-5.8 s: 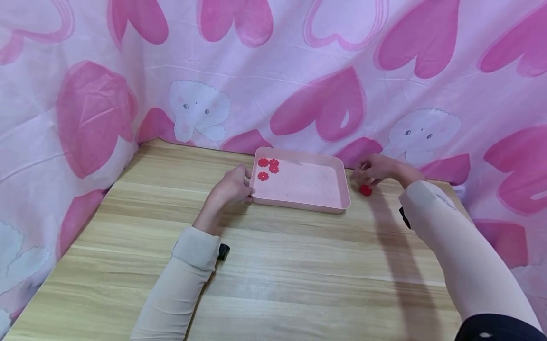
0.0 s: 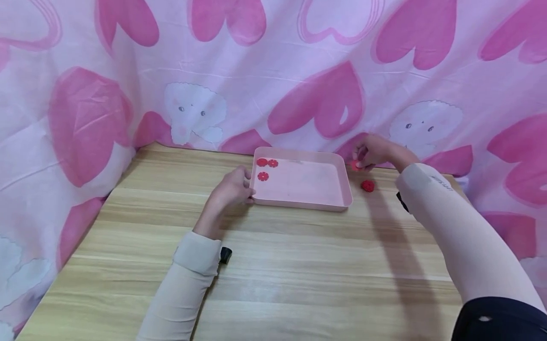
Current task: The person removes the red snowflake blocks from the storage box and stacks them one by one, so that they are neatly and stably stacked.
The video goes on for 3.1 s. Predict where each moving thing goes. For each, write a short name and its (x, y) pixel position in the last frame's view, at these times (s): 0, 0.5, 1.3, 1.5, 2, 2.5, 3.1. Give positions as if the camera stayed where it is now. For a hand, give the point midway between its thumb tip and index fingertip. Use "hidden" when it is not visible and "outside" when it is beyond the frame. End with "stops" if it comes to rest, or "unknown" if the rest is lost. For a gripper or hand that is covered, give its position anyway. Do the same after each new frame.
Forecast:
red snowflake block: (356, 166) (367, 180) (367, 183) (367, 183) (367, 184) (367, 184) hidden
right hand: (359, 165) (372, 178) (371, 182) (371, 181) (371, 176) (350, 164) (312, 158)

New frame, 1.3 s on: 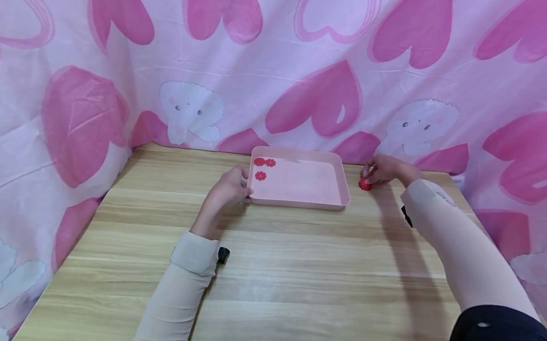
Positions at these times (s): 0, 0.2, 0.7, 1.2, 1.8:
right hand: (369, 181) (368, 180) (368, 175) (347, 163) (309, 157)

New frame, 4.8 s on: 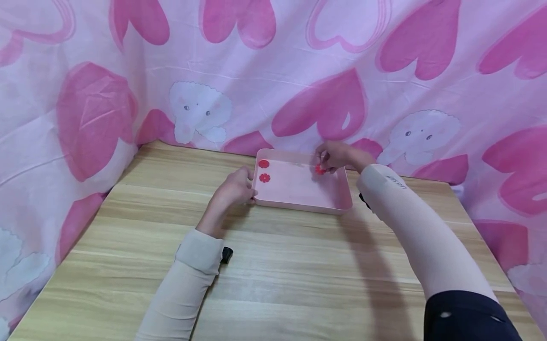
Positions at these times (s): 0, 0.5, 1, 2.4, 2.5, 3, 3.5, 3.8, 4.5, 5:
red snowflake block: (320, 170) (343, 167) (364, 177) (366, 188) stops
right hand: (322, 167) (345, 166) (368, 175) (368, 181) (366, 180) (352, 171) (339, 163) (326, 162) (292, 166) (271, 176)

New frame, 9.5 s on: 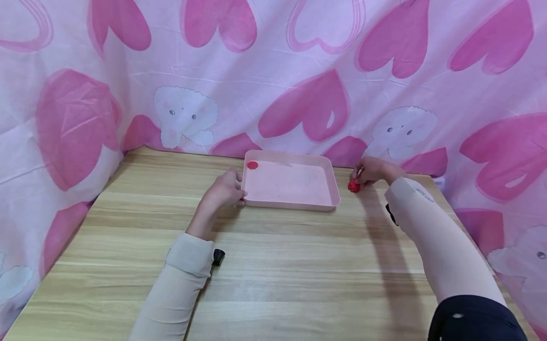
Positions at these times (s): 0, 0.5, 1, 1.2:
right hand: (358, 181) (351, 174) (327, 164) (315, 162)

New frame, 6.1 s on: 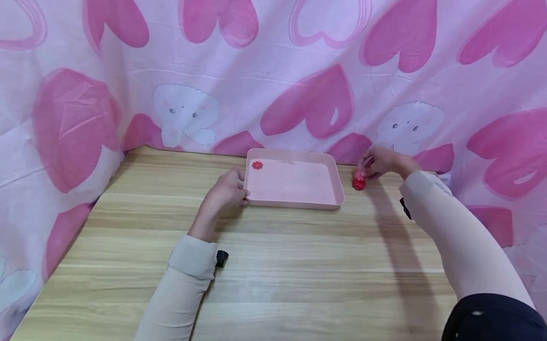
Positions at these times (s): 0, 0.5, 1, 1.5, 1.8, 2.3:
right hand: (365, 172) (364, 179) (363, 176) (354, 169) (340, 163) (315, 155)

